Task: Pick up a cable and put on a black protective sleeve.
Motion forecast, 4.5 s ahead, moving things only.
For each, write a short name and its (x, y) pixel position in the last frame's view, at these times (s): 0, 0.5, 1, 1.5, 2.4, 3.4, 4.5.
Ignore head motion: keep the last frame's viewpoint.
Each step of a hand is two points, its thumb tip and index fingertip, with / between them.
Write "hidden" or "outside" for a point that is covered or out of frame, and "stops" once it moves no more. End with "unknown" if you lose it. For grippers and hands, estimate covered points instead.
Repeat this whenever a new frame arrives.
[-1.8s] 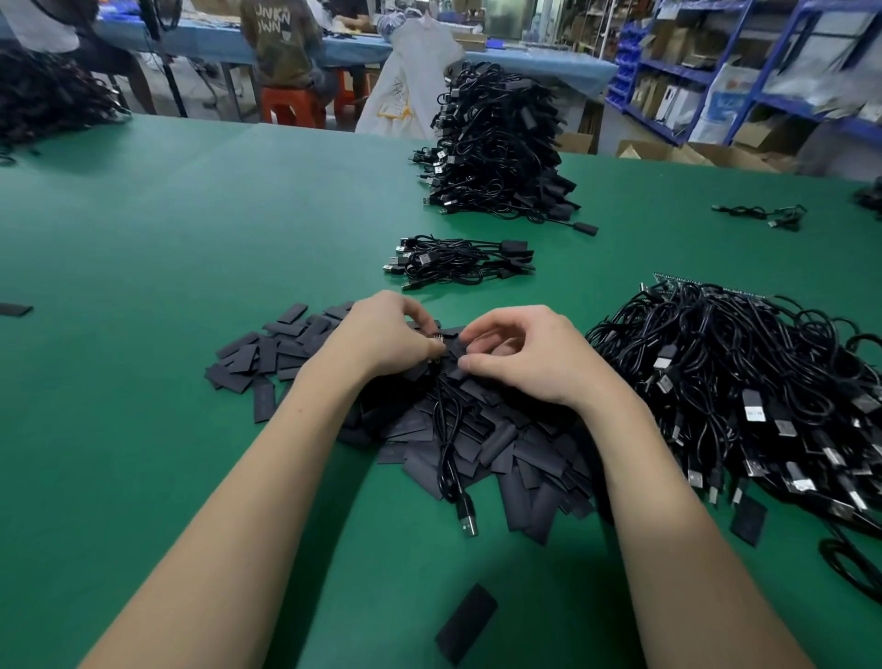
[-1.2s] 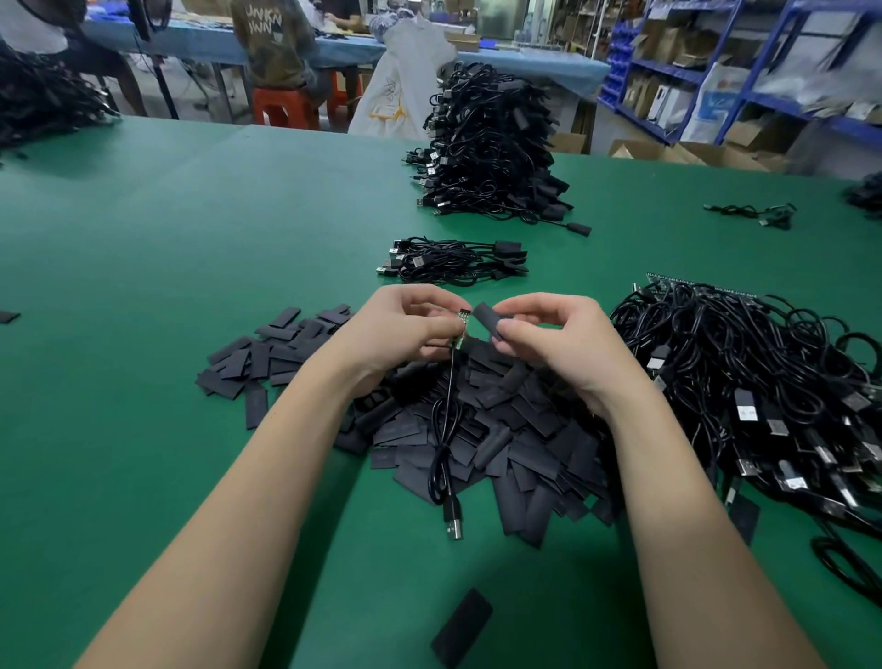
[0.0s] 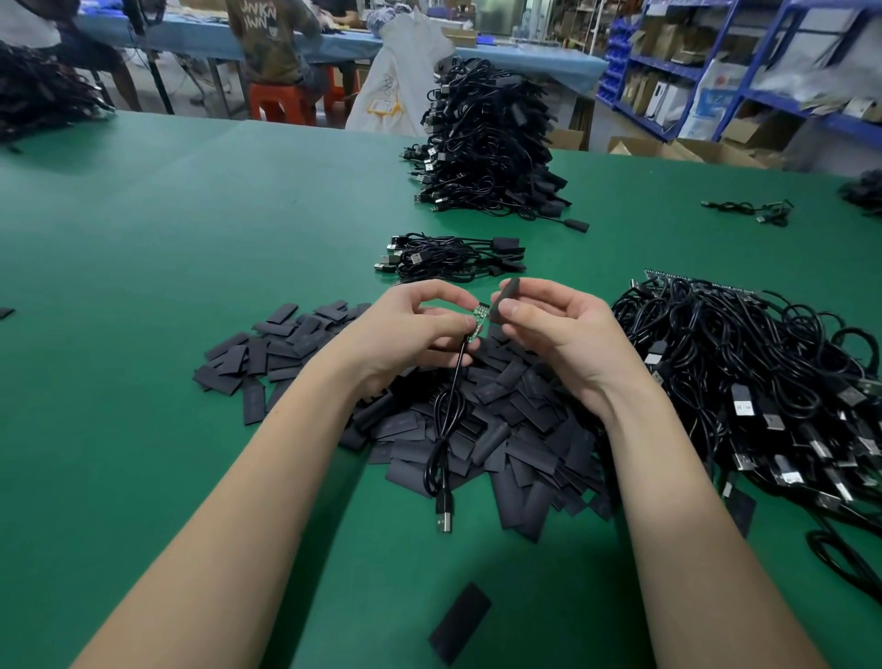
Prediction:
black USB cable: (444, 428) (440, 426) (429, 424) (430, 420) (420, 395) (420, 389) (424, 382)
left hand: (472, 325)/(477, 315) (480, 323)/(481, 310) (478, 331)/(469, 321) (479, 329)/(465, 319) (485, 339)/(479, 327) (486, 323)/(479, 318) (482, 312)/(476, 305)
right hand: (501, 308)/(500, 286) (516, 303)/(511, 279) (515, 317)/(504, 291) (503, 328)/(495, 303) (521, 301)/(519, 298) (511, 300)/(501, 297) (496, 281)/(505, 260)

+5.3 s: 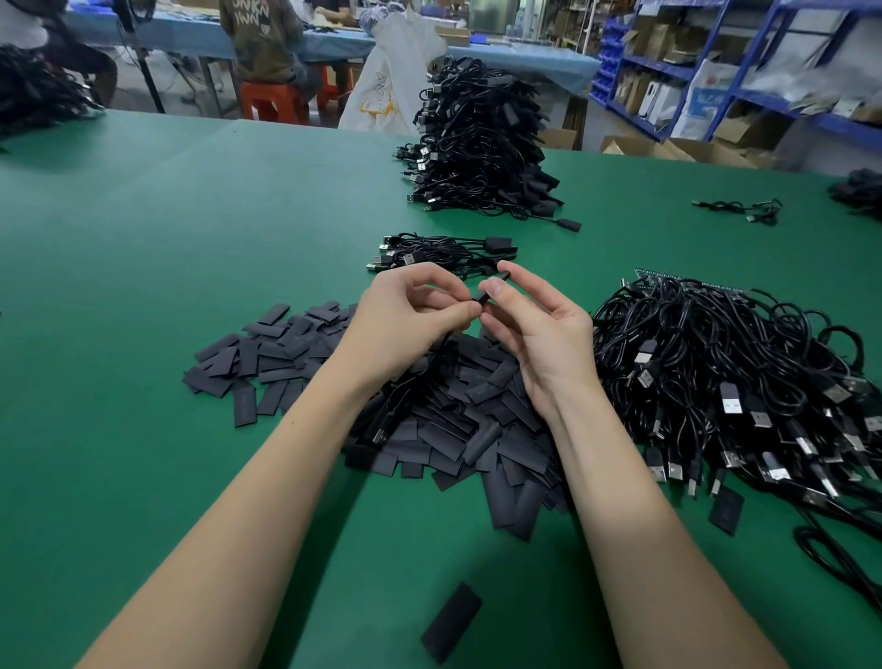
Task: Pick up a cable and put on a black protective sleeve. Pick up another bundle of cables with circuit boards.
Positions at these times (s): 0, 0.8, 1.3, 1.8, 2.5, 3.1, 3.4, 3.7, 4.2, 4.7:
black USB cable: (416, 379) (410, 382) (410, 372) (450, 255) hidden hidden hidden hidden hidden hidden
black protective sleeve: (493, 286) (491, 289) (481, 272) (499, 213) hidden hidden hidden hidden hidden hidden
bundle of cables with circuit board strip: hidden hidden hidden hidden (700, 335) (698, 325) (719, 298) (661, 318) (668, 297) (640, 273)
left hand: (477, 311)/(465, 304) (464, 318)/(460, 321) (452, 297)/(458, 303) (469, 199)/(479, 209) (485, 243)/(486, 231) (663, 252)/(645, 266) (654, 256)/(650, 249) (603, 247)/(614, 243) (643, 222)/(642, 224) (588, 201)/(589, 209)
right hand: (486, 287)/(495, 267) (486, 287)/(495, 265) (537, 262)/(530, 258) (508, 290)/(497, 291) (531, 284)/(520, 290) (550, 327)/(547, 334) (593, 317)/(584, 320) (675, 266)/(674, 271) (669, 276)/(670, 275) (680, 259)/(727, 248)

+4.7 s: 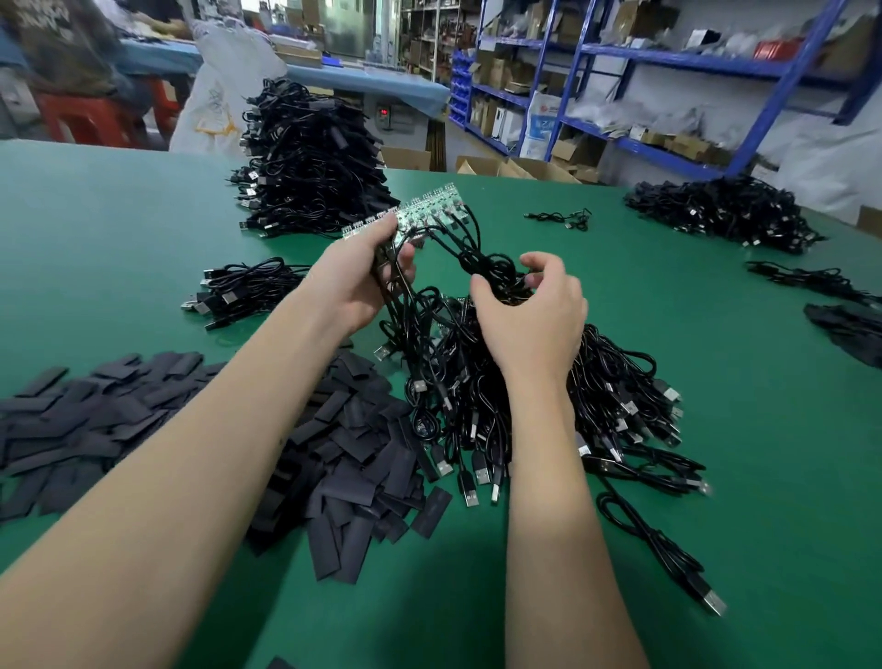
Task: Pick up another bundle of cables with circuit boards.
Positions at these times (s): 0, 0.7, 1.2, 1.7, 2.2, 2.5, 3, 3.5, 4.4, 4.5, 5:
bundle of cables with circuit board strip: (427, 290) (392, 329) (359, 330) (343, 342) (291, 321) (313, 343) (314, 355) (328, 371) (325, 288) (320, 283) (296, 242)
left hand: (399, 221)/(401, 229) (384, 273)/(370, 270) (353, 261)/(336, 293) (356, 289)/(366, 298) (278, 225)/(293, 252) (311, 310)/(322, 295) (313, 318)/(334, 286) (335, 357)/(283, 287) (276, 295)/(273, 294) (276, 290)/(276, 287) (323, 293)/(295, 256)
right hand: (481, 270)/(519, 257) (451, 301)/(458, 282) (435, 312)/(465, 263) (421, 322)/(440, 288) (445, 336)/(462, 287) (404, 333)/(414, 301) (311, 311)/(325, 272) (327, 317)/(351, 344) (413, 237)/(426, 294) (405, 220)/(403, 273) (365, 141)/(364, 177)

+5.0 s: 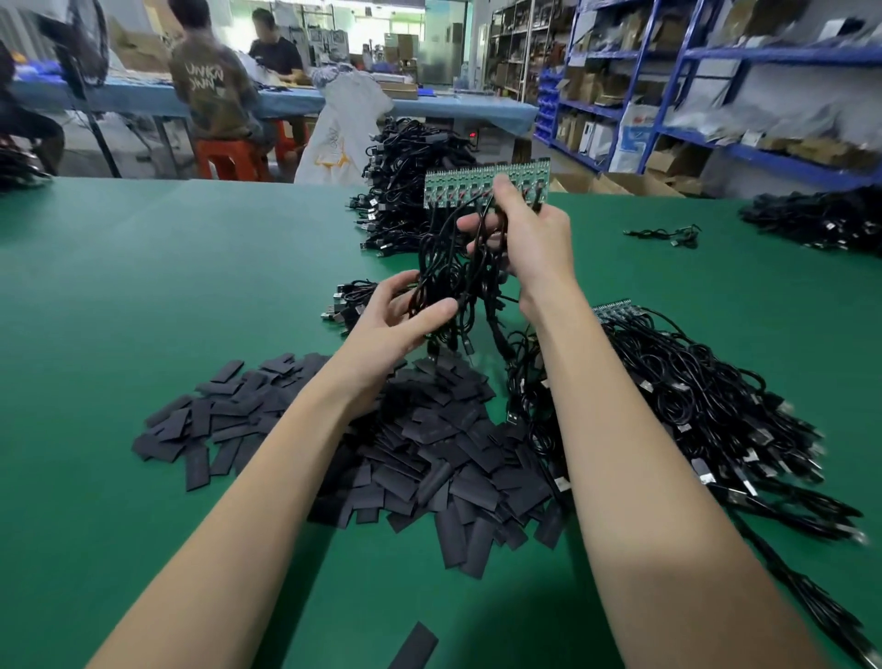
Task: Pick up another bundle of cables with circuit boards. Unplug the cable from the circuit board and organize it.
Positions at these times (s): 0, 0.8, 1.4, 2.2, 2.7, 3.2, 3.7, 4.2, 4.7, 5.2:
bundle of cables with circuit board strip: (462, 269) (429, 307) (371, 296) (396, 307) (388, 283) (358, 345) (308, 448) (305, 447) (317, 461) (320, 463)
black USB cable: hidden hidden (481, 300) hidden hidden hidden (451, 340) stops
left hand: (456, 310)/(425, 276) (427, 268)/(387, 267) (347, 250)/(341, 266) (379, 246)/(348, 261) (404, 270)/(414, 279) (378, 328)/(391, 351) (311, 401)/(283, 432) (296, 364)/(248, 404) (369, 307)/(355, 347) (375, 293)/(360, 354)
right hand: (499, 177)/(494, 208) (491, 286)/(465, 272) (527, 311)/(512, 303) (380, 295)/(391, 277) (385, 245)/(406, 235) (424, 282)/(417, 292) (360, 350)/(372, 355) (387, 340)/(383, 339) (381, 339)/(383, 330) (373, 346)/(379, 342)

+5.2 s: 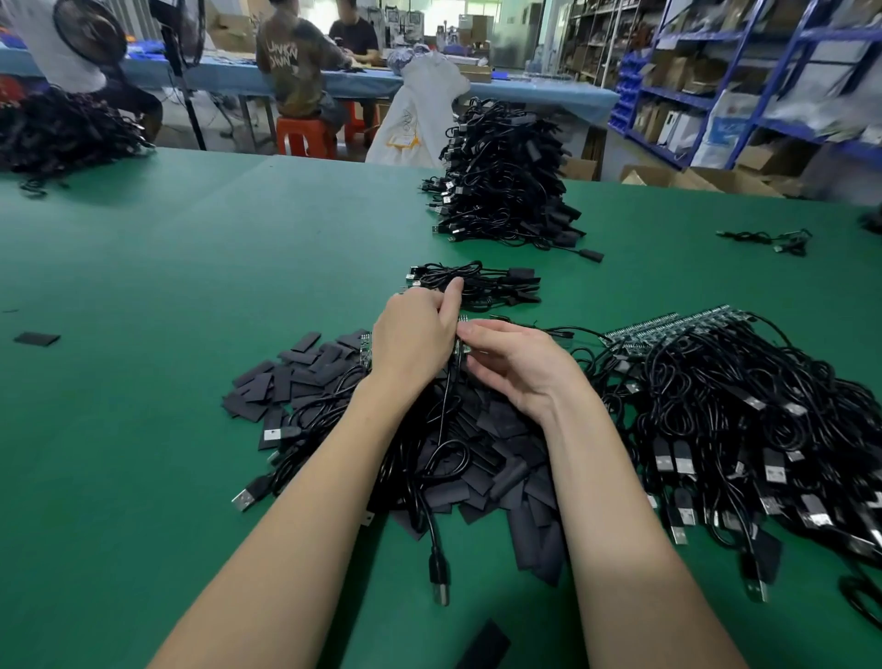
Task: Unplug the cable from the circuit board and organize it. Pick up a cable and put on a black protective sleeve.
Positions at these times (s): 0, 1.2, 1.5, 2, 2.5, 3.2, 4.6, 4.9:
bundle of cables with circuit board strip: (393, 441) (342, 436) stops
black USB cable: hidden (446, 387) (454, 387) (463, 394) stops
black protective sleeve: hidden hidden (511, 325) (542, 313) (557, 298) (555, 306) (541, 308) (534, 308)
left hand: (458, 277)/(438, 337) (469, 300)/(473, 304) (486, 306)/(496, 311) (509, 321)/(515, 318) (511, 321)/(518, 319) (515, 326)/(524, 320) (517, 333)/(510, 325) (514, 330)/(510, 324)
right hand: (452, 331)/(458, 328) (491, 397)/(483, 381) (509, 337)/(508, 329) (539, 307)/(544, 290) (554, 305)/(556, 289) (562, 309)/(557, 294) (541, 311)/(536, 303) (533, 311)/(532, 296)

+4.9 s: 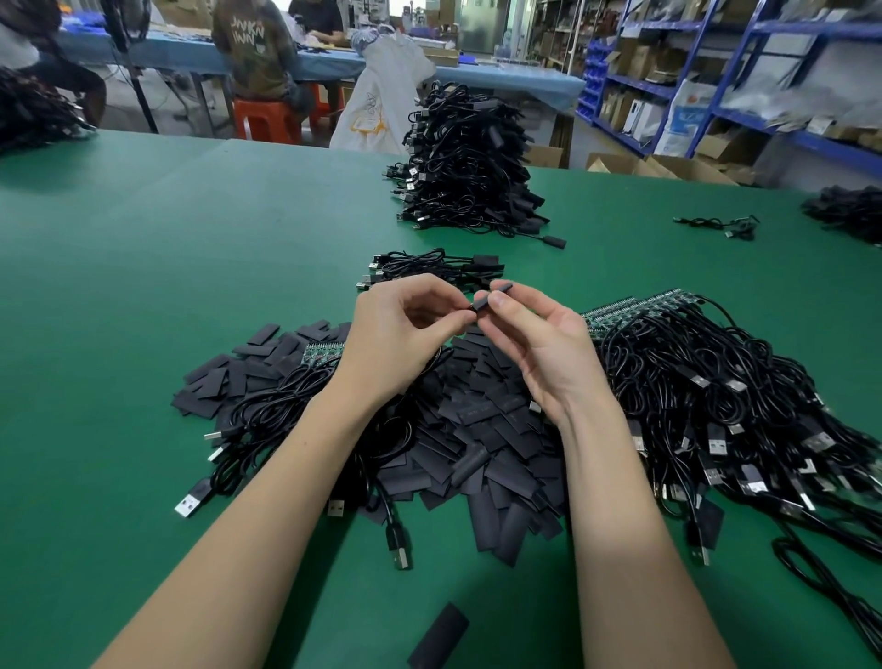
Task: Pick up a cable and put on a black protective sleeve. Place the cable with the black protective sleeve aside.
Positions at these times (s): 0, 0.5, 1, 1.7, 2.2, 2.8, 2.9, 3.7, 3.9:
bundle of cables with circuit board strip: (296, 430) (296, 430) (296, 430) (296, 430) (296, 430) (296, 430) (296, 430) (317, 437) (318, 434)
black USB cable: (422, 383) (421, 386) (420, 386) (434, 344) (449, 285) (450, 278) hidden hidden hidden
black protective sleeve: (493, 295) (483, 291) (485, 295) (494, 245) (487, 262) stops
black USB cable: (500, 317) (500, 317) (500, 317) (500, 317) (500, 317) (508, 317) (504, 316) (517, 320) (525, 321)
left hand: (472, 318)/(468, 312) (470, 314)/(464, 311) (478, 318)/(466, 302) (462, 291)/(470, 300) (470, 250)/(473, 250) (448, 294)/(454, 251) (443, 300)/(446, 265) (432, 352)/(437, 353) (406, 333)/(420, 328)
right hand: (491, 299)/(490, 283) (484, 288)/(491, 269) (490, 288)/(494, 275) (521, 296)/(501, 299) (520, 314)/(506, 317) (540, 321)/(528, 325) (527, 319)/(515, 324) (490, 340)/(516, 334) (501, 341)/(531, 343)

